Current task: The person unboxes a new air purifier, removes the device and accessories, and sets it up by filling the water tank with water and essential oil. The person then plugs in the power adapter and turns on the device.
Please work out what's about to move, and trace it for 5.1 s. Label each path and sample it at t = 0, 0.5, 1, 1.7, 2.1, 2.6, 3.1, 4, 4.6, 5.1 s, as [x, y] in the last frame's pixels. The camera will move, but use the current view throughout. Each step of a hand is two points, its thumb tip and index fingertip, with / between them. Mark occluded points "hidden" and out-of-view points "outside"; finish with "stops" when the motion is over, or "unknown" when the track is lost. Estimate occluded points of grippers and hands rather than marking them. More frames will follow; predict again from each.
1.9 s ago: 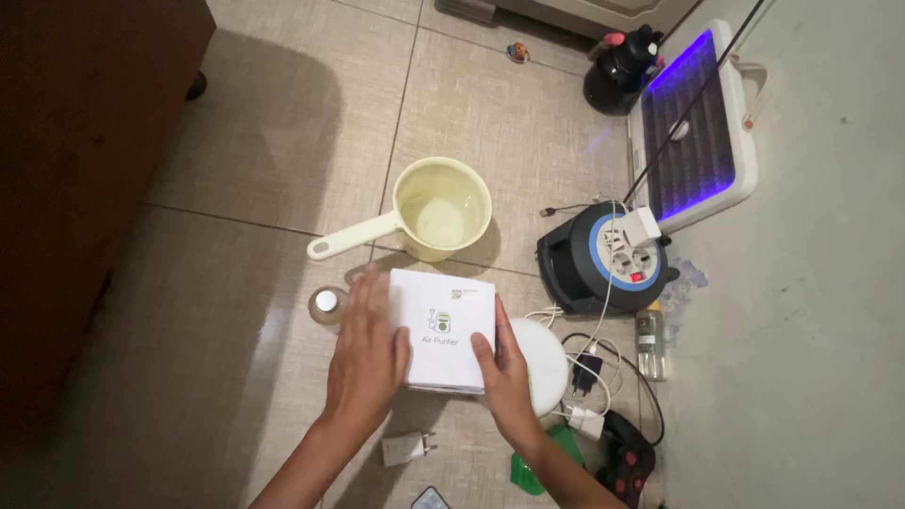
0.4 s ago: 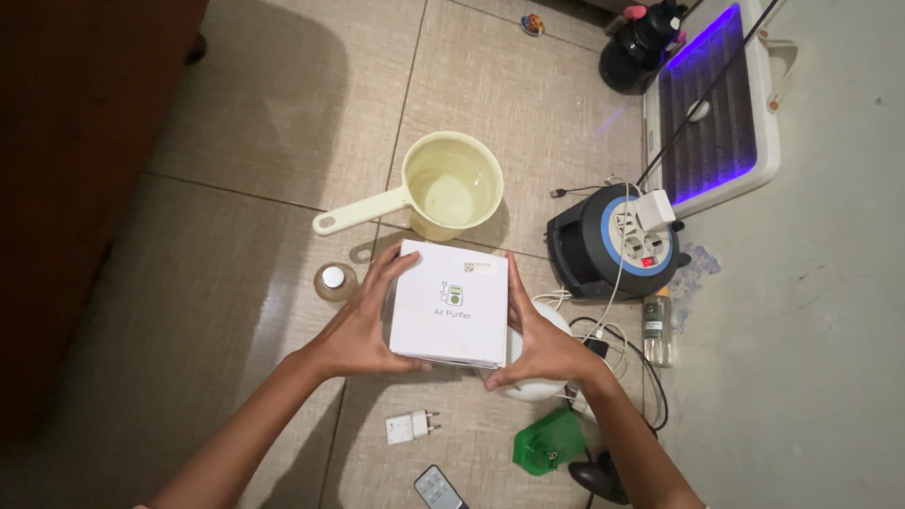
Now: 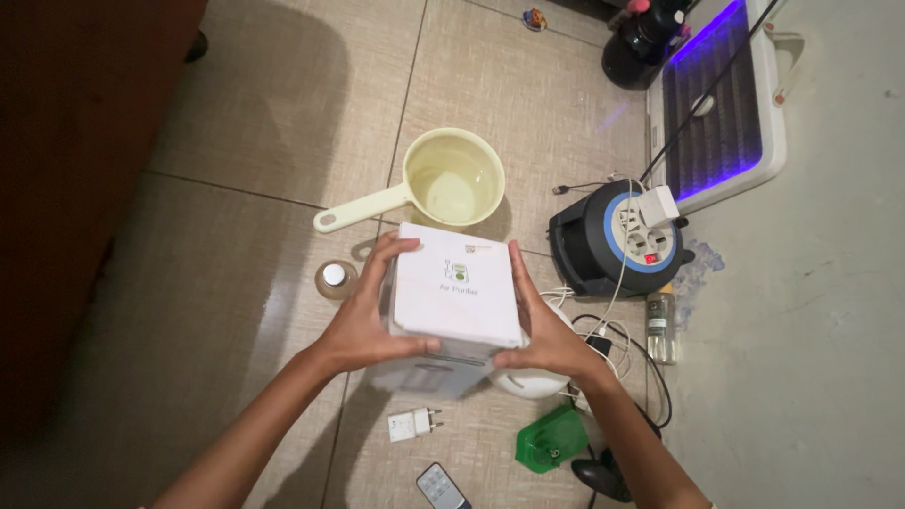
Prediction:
white air purifier cardboard box: [450, 314] [463, 347] [476, 331] [480, 300] [442, 323] [487, 343] [489, 312] [482, 302] [479, 320] [467, 318]
left hand: [436, 353]/[414, 243] [449, 253]/[417, 219] [445, 283]/[415, 212] [449, 383]/[446, 268] [506, 395]/[513, 297] [592, 419]/[628, 399] [469, 326]/[405, 214] [399, 258]/[451, 269] [430, 310]/[412, 250] [436, 382]/[401, 245]
right hand: [490, 368]/[513, 243] [543, 261]/[512, 238] [580, 245]/[529, 232] [586, 286]/[551, 228] [543, 345]/[555, 247] [606, 417]/[621, 265] [648, 273]/[614, 210] [554, 336]/[577, 267] [548, 364]/[546, 258] [558, 375]/[563, 256]

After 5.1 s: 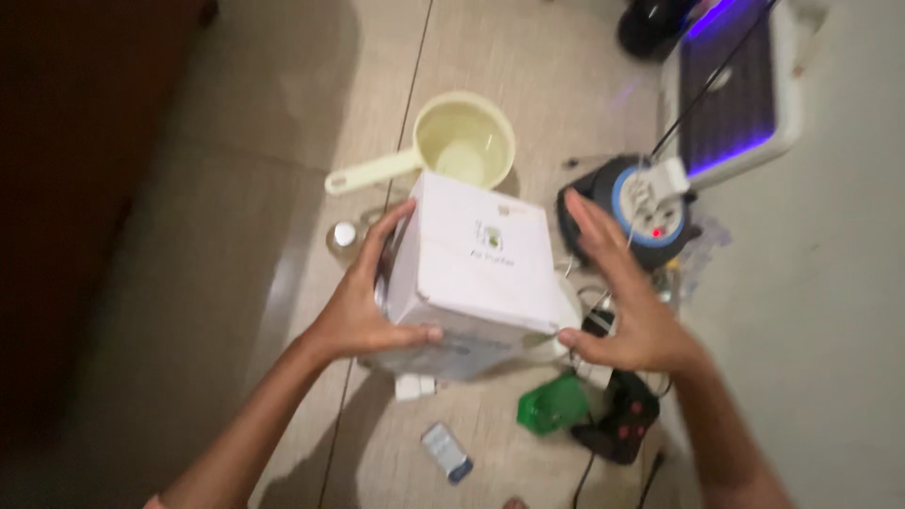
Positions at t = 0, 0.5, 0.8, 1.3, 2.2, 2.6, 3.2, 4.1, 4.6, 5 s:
white air purifier cardboard box: [471, 280] [439, 309] [436, 312] [432, 317] [442, 282] [441, 302] [435, 305] [439, 285] [443, 285] [449, 286]
white cylindrical air purifier with gray grille: hidden hidden hidden hidden [455, 309] [441, 331] [442, 291] stops
white USB power cable: hidden hidden hidden hidden [478, 280] [462, 302] [450, 294] stops
left hand: [438, 340]/[407, 204] [443, 357]/[443, 240] [439, 361]/[446, 248] [428, 369]/[447, 260] [411, 354]/[405, 236] [399, 367]/[395, 233] [429, 326]/[397, 214] [387, 268]/[424, 205] [365, 272]/[375, 188] [388, 273]/[426, 231]
right hand: [560, 337]/[571, 217] [515, 356]/[457, 239] [498, 360]/[446, 254] [514, 365]/[469, 268] [549, 215]/[544, 203] [528, 188]/[525, 179] [504, 192]/[522, 148] [480, 315]/[516, 240] [533, 313]/[559, 265] [486, 298]/[479, 277]

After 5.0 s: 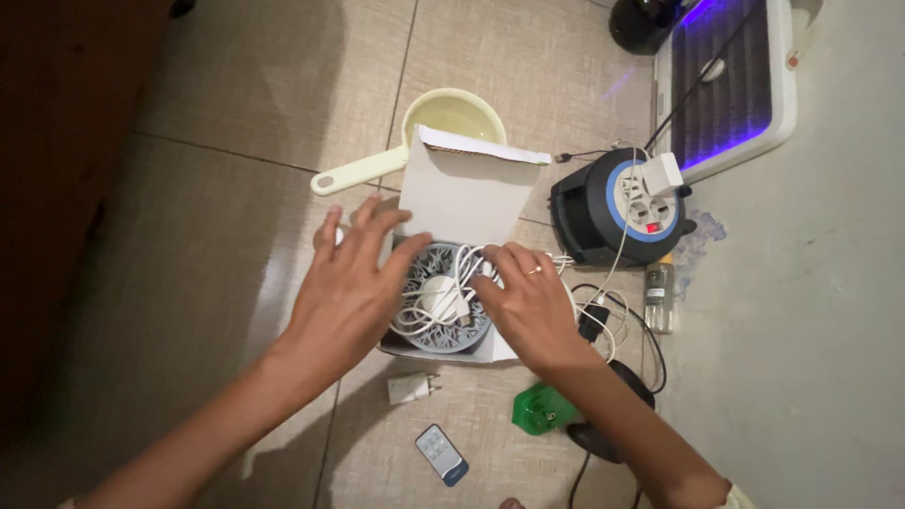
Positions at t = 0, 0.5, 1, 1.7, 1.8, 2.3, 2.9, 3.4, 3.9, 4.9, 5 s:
white cylindrical air purifier with gray grille: [443, 298] [443, 298] [443, 298] [443, 298] [443, 298] [443, 298] [443, 298] [449, 308] [449, 298] [470, 303] [486, 307]
white USB power cable: [447, 293] [458, 280] [533, 235] [528, 330] [511, 342] [513, 332] [480, 383] [494, 394] [482, 395] [477, 397] [478, 402]
left hand: [380, 278]/[419, 234] [435, 229]/[441, 233] [507, 241]/[536, 252] [504, 271]/[521, 222] [520, 273]/[537, 237] [511, 249]/[524, 246] [458, 287]/[460, 217] [443, 368]/[462, 242] [461, 356]/[454, 237] [472, 359]/[449, 243] [486, 362]/[459, 233]
right hand: [481, 299]/[474, 278] [535, 280]/[520, 254] [576, 268]/[505, 223] [562, 263]/[529, 264] [531, 277]/[505, 287] [521, 289]/[490, 263] [707, 321]/[686, 294] [560, 288]/[535, 270] [486, 326]/[509, 256] [473, 355]/[505, 233] [468, 357]/[508, 230]

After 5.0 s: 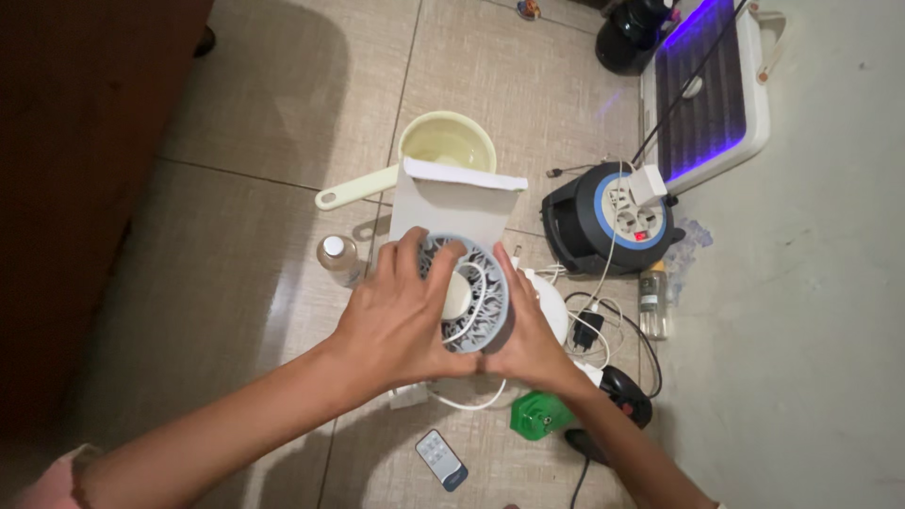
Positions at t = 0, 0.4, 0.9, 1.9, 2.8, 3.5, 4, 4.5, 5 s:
white air purifier cardboard box: [436, 304] [445, 306] [435, 299] [281, 366] [160, 343] stops
white cylindrical air purifier with gray grille: [455, 296] [501, 269] [570, 300] [600, 300] [447, 286] [412, 301] [425, 295] [418, 290] [418, 290]
white USB power cable: [470, 404] [472, 405] [485, 390] [536, 380] [417, 353] [379, 326] [396, 320] [399, 323] [418, 354]
small white manual booklet: hidden hidden [419, 325] [322, 378] [232, 346] hidden hidden [194, 375] [474, 326]
left hand: [476, 365]/[448, 242] [543, 336]/[501, 172] [357, 201]/[318, 179] [185, 381]/[173, 363] [209, 410]/[186, 363] [233, 352]/[238, 321] [250, 344]/[252, 325] [191, 342]/[205, 327] [485, 292]/[500, 269]
right hand: [462, 363]/[497, 240] [478, 348]/[512, 258] [646, 308]/[615, 267] [679, 282]/[638, 250] [484, 305]/[469, 237] [406, 347]/[450, 253] [413, 348]/[455, 258] [428, 373]/[470, 261] [513, 327]/[494, 318]

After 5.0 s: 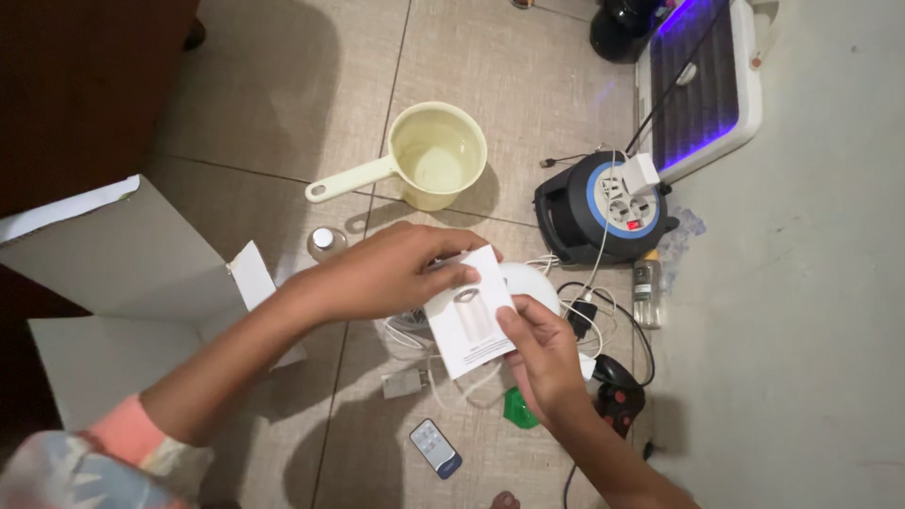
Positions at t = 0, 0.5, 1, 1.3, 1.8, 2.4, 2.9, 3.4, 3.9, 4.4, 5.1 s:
white USB power cable: [413, 339] [451, 390] [453, 366] [447, 364] [448, 372] [443, 375] [447, 371] [452, 370] [451, 369] [454, 374] [451, 377]
small white manual booklet: [468, 311] [479, 284] [458, 276] [456, 283] [462, 286] [459, 290] [461, 292] [464, 296] [474, 291] [448, 295] [446, 301]
left hand: [476, 277]/[492, 254] [456, 278]/[425, 229] [436, 289]/[452, 271] [448, 309]/[450, 277] [428, 294]/[437, 287] [413, 291]/[417, 290] [454, 328]/[442, 297] [460, 331]/[448, 296] [442, 309]/[451, 299] [459, 325]/[447, 303] [458, 325]/[447, 307]
right hand: [507, 313]/[488, 304] [511, 301]/[497, 302] [461, 334]/[485, 271] [452, 331]/[468, 274] [488, 303]/[478, 281] [481, 305]/[479, 286] [471, 316]/[461, 292] [480, 308]/[460, 302] [499, 293]/[476, 290] [487, 303]/[459, 308] [480, 305]/[461, 312]

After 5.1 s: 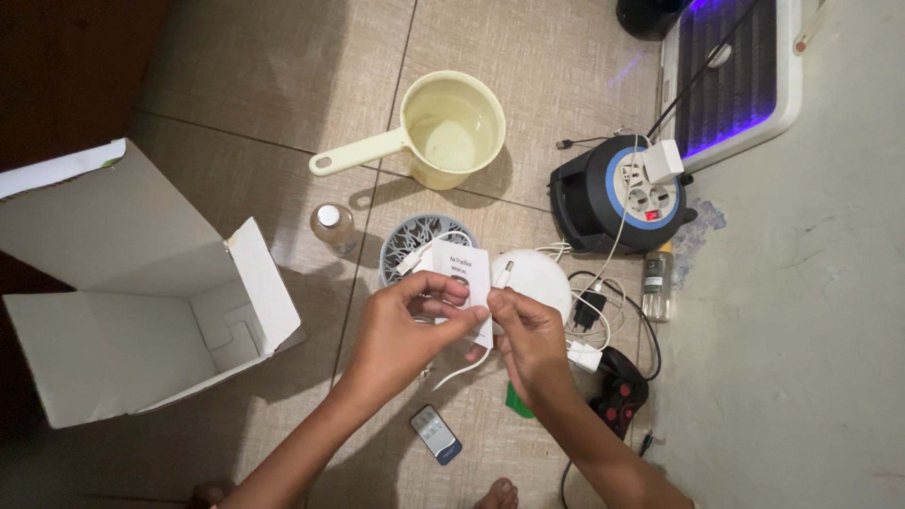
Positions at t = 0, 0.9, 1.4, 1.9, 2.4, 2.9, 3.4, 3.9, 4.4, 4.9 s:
white USB power cable: [464, 369] [454, 379] [450, 398] [452, 399] [453, 394] [451, 388] [445, 388] [437, 336] stops
small white manual booklet: [461, 290] [450, 298] [447, 314] [448, 315] [447, 313] [460, 312] [461, 308] [100, 336] [221, 343] [221, 343]
left hand: [476, 317]/[464, 297] [458, 317]/[456, 304] [459, 338]/[458, 328] [466, 342]/[461, 329] [466, 331]/[457, 324] [431, 305]/[428, 290] [430, 302]/[428, 289] [333, 354]/[316, 340] [405, 273]/[353, 212] [444, 337]/[390, 229]
right hand: [498, 296]/[476, 302] [479, 319]/[467, 303] [482, 327]/[468, 326] [486, 324]/[467, 333] [487, 325]/[471, 325] [504, 314]/[481, 308] [493, 309]/[477, 306] [493, 287]/[482, 262] [466, 262]/[472, 236] [479, 265]/[475, 242]

